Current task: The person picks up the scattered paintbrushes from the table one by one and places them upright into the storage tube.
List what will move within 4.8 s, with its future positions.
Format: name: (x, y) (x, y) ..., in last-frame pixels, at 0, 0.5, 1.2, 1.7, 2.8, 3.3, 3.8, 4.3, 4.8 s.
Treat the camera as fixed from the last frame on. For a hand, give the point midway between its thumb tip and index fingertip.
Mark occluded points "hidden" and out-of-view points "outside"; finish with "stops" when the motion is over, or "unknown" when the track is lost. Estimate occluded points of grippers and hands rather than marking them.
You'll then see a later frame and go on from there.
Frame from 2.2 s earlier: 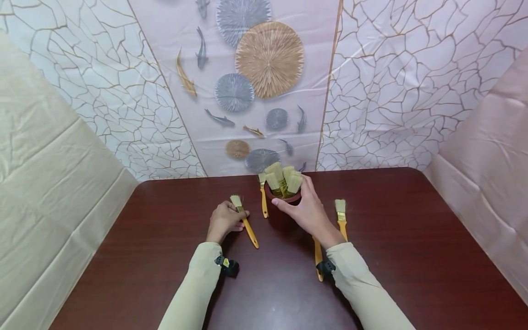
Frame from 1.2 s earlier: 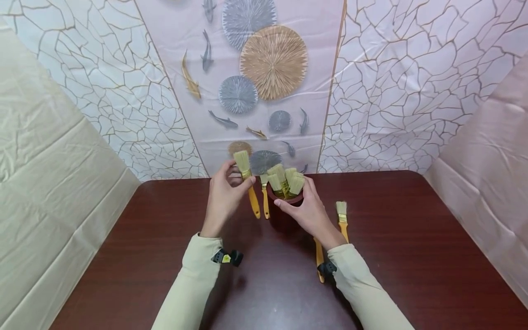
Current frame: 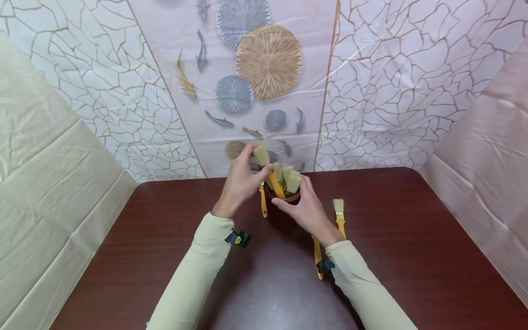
yellow-handled paintbrush: (263, 196) (263, 196) (263, 196) (263, 196) (263, 197) (257, 201) (254, 206) (252, 197) (251, 176)
left hand: (275, 158) (281, 180) (276, 176) (266, 174) (267, 195) (263, 198) (260, 200) (258, 186) (257, 164)

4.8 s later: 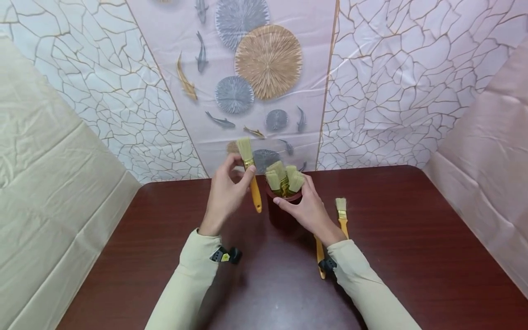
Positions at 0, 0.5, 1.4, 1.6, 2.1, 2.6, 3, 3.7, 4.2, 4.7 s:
yellow-handled paintbrush: (252, 176) (273, 165) (276, 186) hidden hidden hidden hidden hidden hidden hidden
left hand: (258, 164) (275, 149) (282, 187) (277, 184) (271, 185) (289, 182) stops
right hand: (287, 184) (288, 184) (288, 183) (288, 183) (290, 182) (302, 175) (313, 172) (348, 223) (345, 225) (340, 226)

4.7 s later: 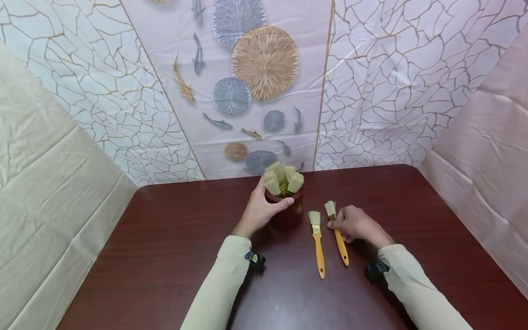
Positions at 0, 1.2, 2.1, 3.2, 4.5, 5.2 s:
yellow-handled paintbrush: (337, 233) (296, 155) (282, 176) hidden hidden hidden
yellow-handled paintbrush: (318, 244) (318, 244) (318, 244) (318, 244) (323, 243) (327, 174)
right hand: (338, 225) (303, 143) (282, 169) (327, 215) (324, 232) (326, 166)

